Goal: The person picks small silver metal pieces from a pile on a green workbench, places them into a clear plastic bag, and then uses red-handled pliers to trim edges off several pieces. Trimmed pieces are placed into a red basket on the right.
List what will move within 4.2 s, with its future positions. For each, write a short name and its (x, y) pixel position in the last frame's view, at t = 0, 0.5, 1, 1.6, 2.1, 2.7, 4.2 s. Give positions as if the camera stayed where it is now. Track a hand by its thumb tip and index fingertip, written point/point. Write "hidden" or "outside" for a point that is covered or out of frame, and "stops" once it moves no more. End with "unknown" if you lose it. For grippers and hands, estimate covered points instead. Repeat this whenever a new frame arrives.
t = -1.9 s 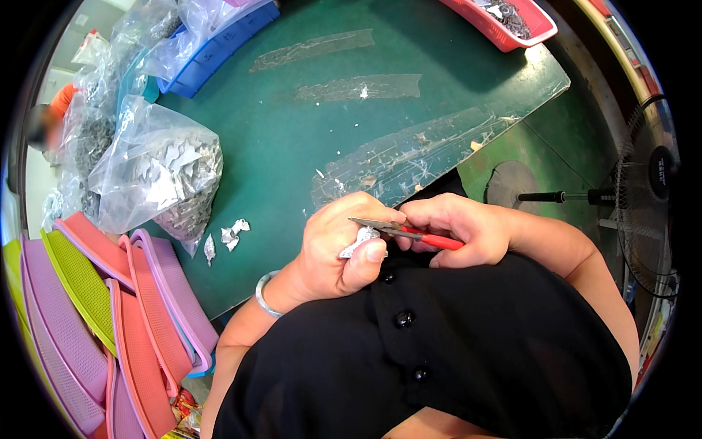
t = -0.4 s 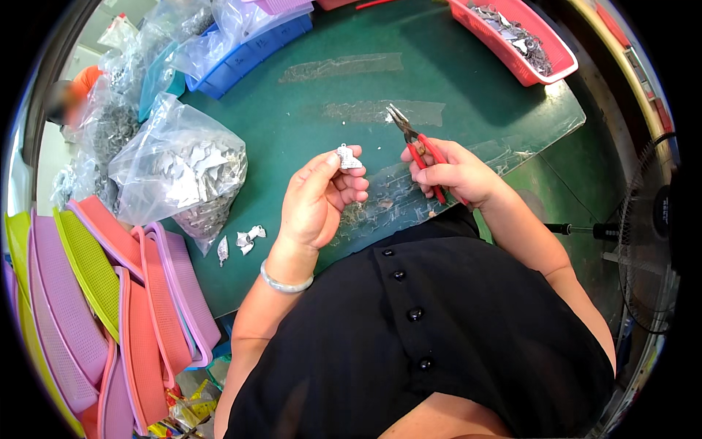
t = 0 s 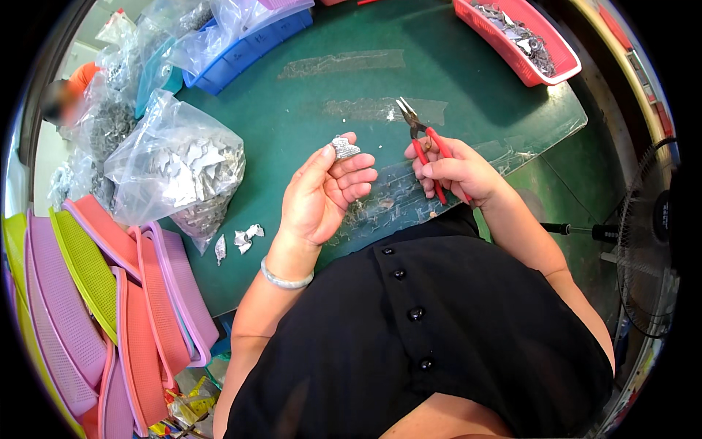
red-handled pliers: (420, 132) (424, 129) (425, 130) (404, 155) (392, 163) stops
small silver metal piece: (344, 147) (342, 155) (344, 154) (344, 153) (343, 151) (349, 158) (342, 163)
left hand: (325, 148)/(351, 139) (331, 154)/(337, 132) (336, 154)/(337, 139) (341, 155)/(334, 143) (341, 152)/(331, 140) (353, 155)/(358, 150) (354, 160)/(360, 167)
right hand: (425, 167)/(411, 157) (427, 164)/(414, 155) (427, 165)/(413, 155) (409, 188)/(402, 169) (396, 194)/(403, 174) (404, 192)/(402, 170) (411, 179)/(411, 160)

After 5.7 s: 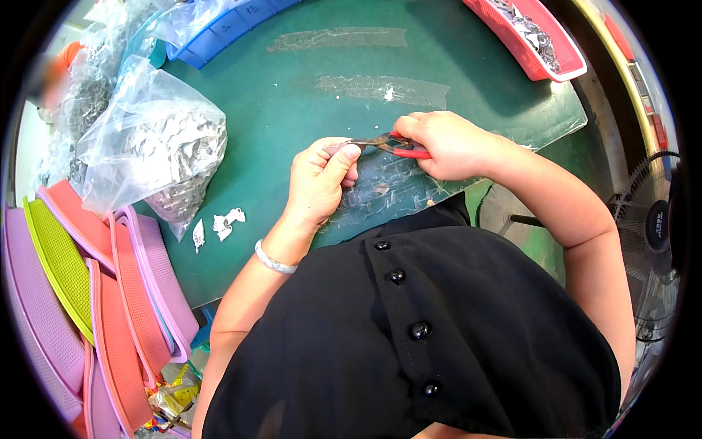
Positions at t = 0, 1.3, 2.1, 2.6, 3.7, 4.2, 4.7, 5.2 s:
red-handled pliers: (391, 143) (399, 145) (402, 150) (407, 152) (404, 150) (393, 151) (393, 140) (391, 145)
small silver metal piece: (337, 147) (344, 153) (348, 156) (355, 158) (353, 159) (356, 165) (339, 153) (337, 153)
left hand: (355, 146)/(357, 148) (363, 156)/(363, 157) (366, 157)/(364, 159) (372, 161)/(371, 158) (371, 162)/(370, 160) (374, 165)/(373, 168) (358, 153)/(362, 152) (355, 153)/(359, 154)
right hand: (426, 156)/(406, 137) (424, 150)/(412, 133) (443, 157)/(425, 137) (440, 155)/(422, 137) (420, 155)/(419, 136) (412, 150)/(406, 134) (410, 150)/(408, 129) (407, 158)/(406, 138)

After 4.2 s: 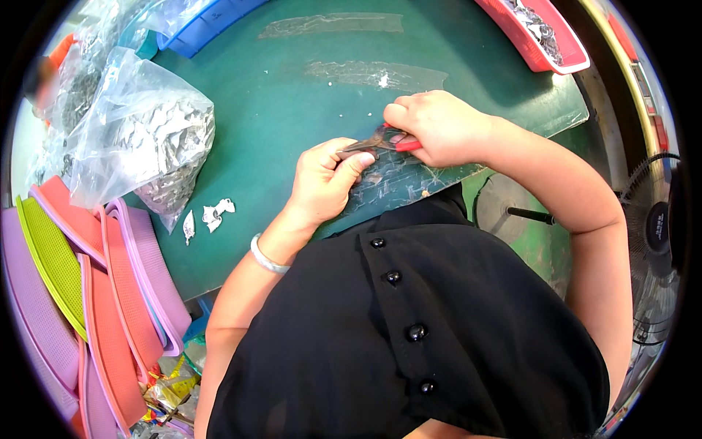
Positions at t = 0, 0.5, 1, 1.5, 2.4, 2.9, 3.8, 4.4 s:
red-handled pliers: (387, 139) (386, 127) (385, 133) (385, 133) (377, 135) (372, 137) (408, 88) (404, 88)
small silver metal piece: (349, 154) (331, 141) (329, 142) (328, 142) (321, 142) (320, 139) (288, 119) (277, 104)
left hand: (367, 154)/(367, 156) (351, 141)/(355, 140) (347, 141)/(352, 142) (349, 141)/(353, 136) (341, 135)/(344, 134) (340, 131)/(340, 132) (296, 126)/(275, 94) (282, 108)/(265, 86)
right hand: (408, 139)/(401, 122) (405, 139)/(404, 117) (402, 147)/(402, 126) (408, 144)/(405, 126) (407, 147)/(392, 125) (404, 144)/(388, 120) (417, 103)/(422, 78) (417, 101)/(420, 76)

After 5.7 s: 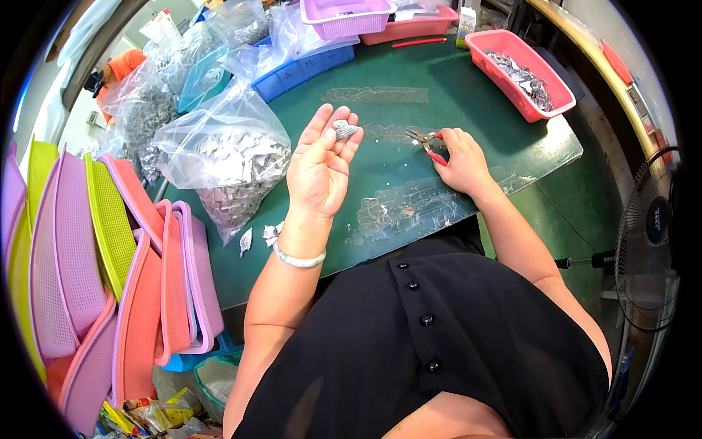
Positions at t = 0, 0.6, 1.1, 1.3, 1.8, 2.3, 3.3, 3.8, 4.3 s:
red-handled pliers: (430, 143) (433, 143) (475, 128) (471, 124) (479, 116) stops
small silver metal piece: (346, 130) (339, 150) (275, 140) hidden hidden hidden hidden hidden hidden
clear plastic bag of silver pieces: (227, 159) (227, 159) (227, 159) (227, 159) (227, 159) (227, 159) (227, 159) (232, 154) (240, 95)
left hand: (328, 129)/(332, 108) (328, 136)/(330, 124) (262, 135)/(266, 114) (176, 93)/(179, 78) (183, 124)/(172, 117) (201, 173)/(150, 183) (258, 260)/(232, 248) (186, 156)/(193, 155) (151, 117)/(161, 115)
right hand: (439, 157)/(443, 137) (436, 157)/(443, 138) (460, 138)/(473, 108) (460, 137)/(468, 111) (442, 162)/(440, 148) (469, 148)/(462, 134) (273, 251)/(269, 243) (271, 106)/(271, 112) (260, 28)/(255, 39)

